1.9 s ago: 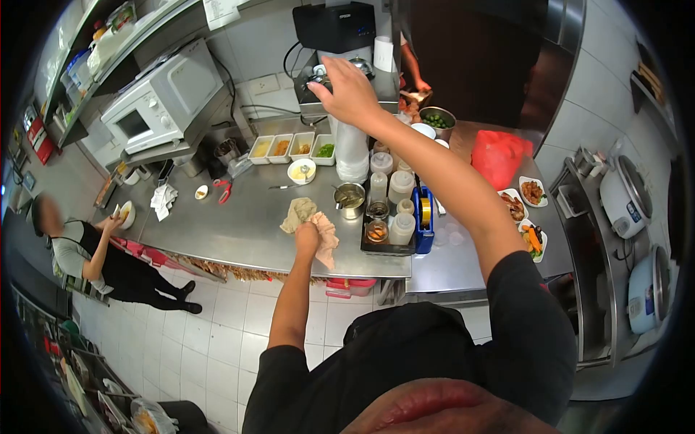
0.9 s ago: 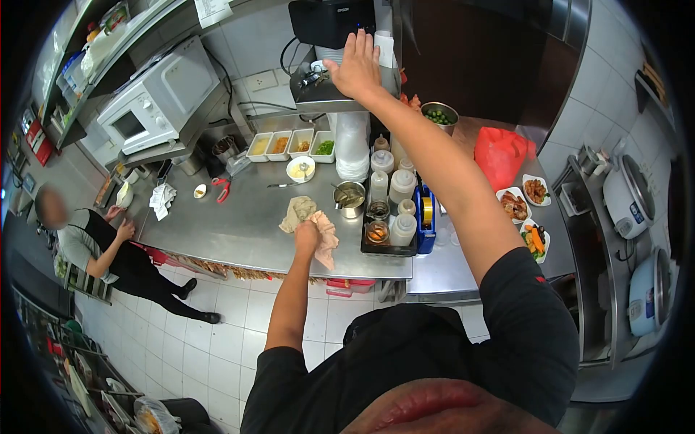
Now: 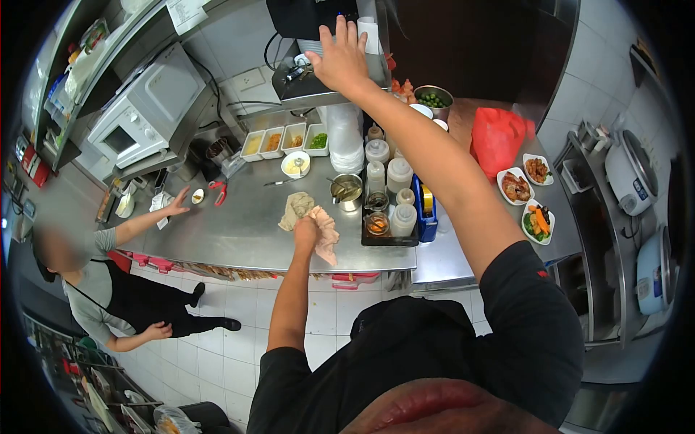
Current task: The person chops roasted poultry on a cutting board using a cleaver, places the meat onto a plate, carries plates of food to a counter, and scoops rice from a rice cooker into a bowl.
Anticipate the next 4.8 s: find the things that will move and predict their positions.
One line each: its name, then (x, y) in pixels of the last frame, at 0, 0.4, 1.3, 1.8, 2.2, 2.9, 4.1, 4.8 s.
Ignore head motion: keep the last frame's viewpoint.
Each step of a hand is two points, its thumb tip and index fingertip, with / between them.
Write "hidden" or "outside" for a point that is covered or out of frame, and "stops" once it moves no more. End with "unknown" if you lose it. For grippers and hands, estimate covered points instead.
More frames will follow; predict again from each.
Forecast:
small white bowl: (421, 112) (421, 112) (421, 112) (421, 112) (430, 113) (397, 111) (585, 167) (640, 243)
left hand: (314, 227)/(314, 226) (312, 230)/(314, 227) (317, 234)/(314, 229) (428, 167)/(422, 155) (447, 128)/(444, 121) (416, 118)/(407, 116) (606, 182)/(610, 179) (648, 225)/(652, 235)
right hand: (308, 54)/(324, 26) (323, 67)/(325, 55) (315, 75)/(318, 72) (517, 205)/(518, 195) (579, 244)/(580, 238) (594, 264)/(594, 262) (630, 236)/(624, 233) (657, 241)/(655, 242)

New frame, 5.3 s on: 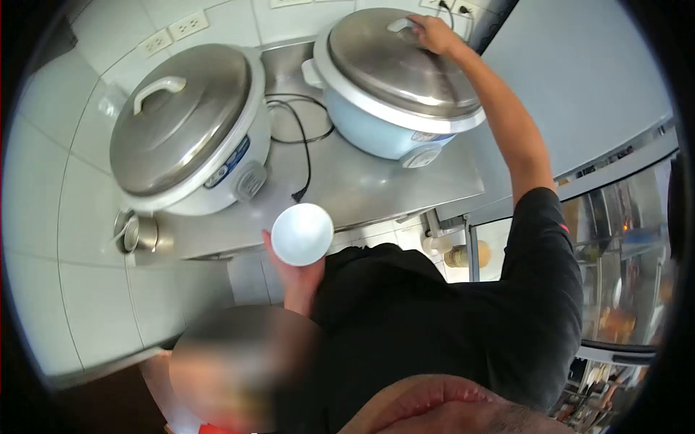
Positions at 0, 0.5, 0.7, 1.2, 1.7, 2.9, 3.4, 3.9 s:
small white bowl: (302, 234) (292, 211) (293, 209) (258, 236) (213, 264) (233, 263) (259, 218) (248, 234)
steel rice cooker lid: (402, 62) (448, 42) (416, 56) (407, 64) (415, 56) (415, 56) (408, 63) (367, 11)
left hand: (263, 233)/(290, 214) (258, 208)/(282, 192) (256, 208)/(281, 192) (227, 241)/(246, 219) (192, 278)/(199, 253) (202, 276)/(216, 251) (224, 223)/(245, 201) (219, 242)/(237, 218)
right hand: (415, 26)/(409, 12) outside (436, 8)/outside (417, 26)/(415, 14) (121, 125)/(123, 118) (105, 84)/(103, 76) (419, 25)/(422, 19) outside

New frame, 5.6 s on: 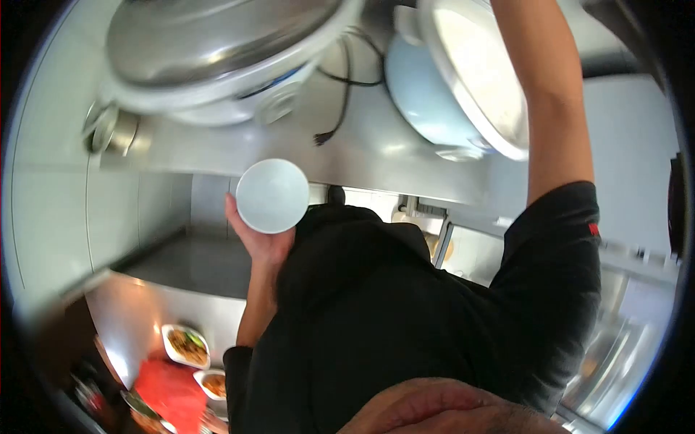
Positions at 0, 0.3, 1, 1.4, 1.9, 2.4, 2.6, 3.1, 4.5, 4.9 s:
small white bowl: hidden (327, 175) (438, 162) (464, 152) (503, 118) (515, 88) (533, 87) (524, 78) (480, 95) (511, 79)
translucent white rice paddle: hidden hidden (476, 48) (477, 80) (483, 108) (542, 77) (543, 72) (556, 95) (481, 106) (547, 70)

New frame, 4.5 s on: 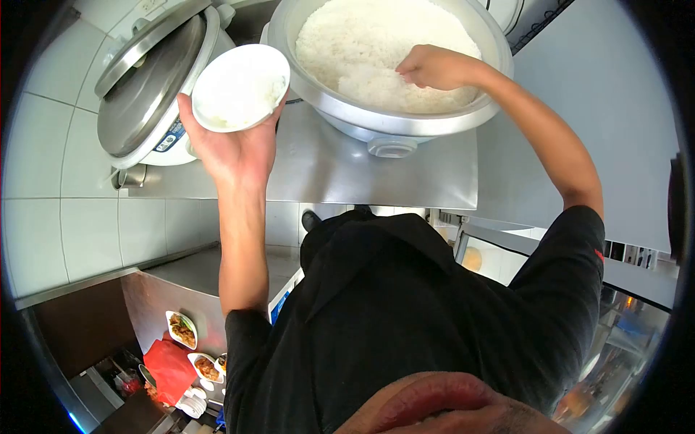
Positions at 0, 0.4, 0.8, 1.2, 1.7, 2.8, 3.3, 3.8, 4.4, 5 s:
small white bowl: (241, 88) (329, 31) (366, 15) (358, 26) (324, 21) (229, 96) (250, 77) (310, 52) (280, 63) (276, 65)
translucent white rice paddle: (378, 80) outside (394, 4) (387, 23) (372, 4) (391, 61) (414, 93) (422, 40) (393, 66) (401, 19)
left hand: (177, 98)/(225, 60) (269, 18)/(317, 1) (312, 3)/outside (304, 8)/outside (261, 24)/outside (185, 111)/(210, 75) (192, 92)/(233, 50) (254, 49)/(300, 20) (221, 71)/(268, 32) (213, 74)/(258, 34)
right hand: (407, 74)/(411, 79) outside (438, 39)/(420, 11) (446, 43)/(403, 14) (423, 52)/(407, 14) (416, 53)/(399, 51) (444, 87)/(435, 89) (443, 40)/(438, 38) (412, 65)/(406, 61) (422, 24)/(413, 24)

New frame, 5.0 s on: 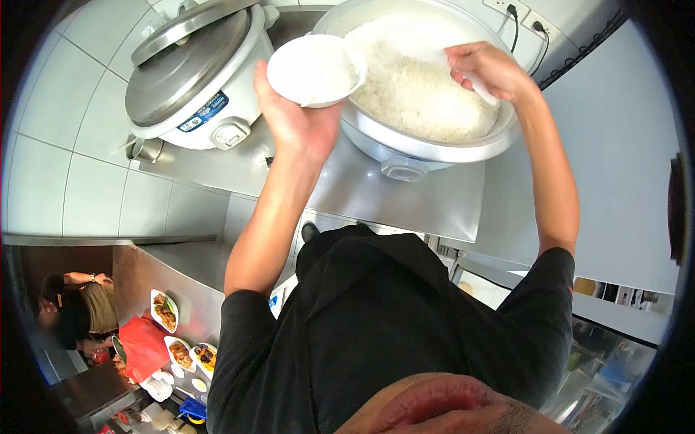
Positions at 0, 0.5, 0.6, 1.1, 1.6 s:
small white bowl: (316, 71) (378, 57) (377, 56) (346, 66) (289, 91)
translucent white rice paddle: (432, 50) (406, 47) (404, 49) (367, 50) (308, 76)
left hand: (259, 65)/(305, 40) (328, 38)/(368, 20) (329, 38)/(369, 20) (290, 47)/(343, 27) (230, 87)/(278, 52)
right hand: (450, 57)/(441, 56) (451, 95)/(433, 60) (452, 98)/(432, 61) (434, 64)/(400, 44) (365, 71)/(324, 63)

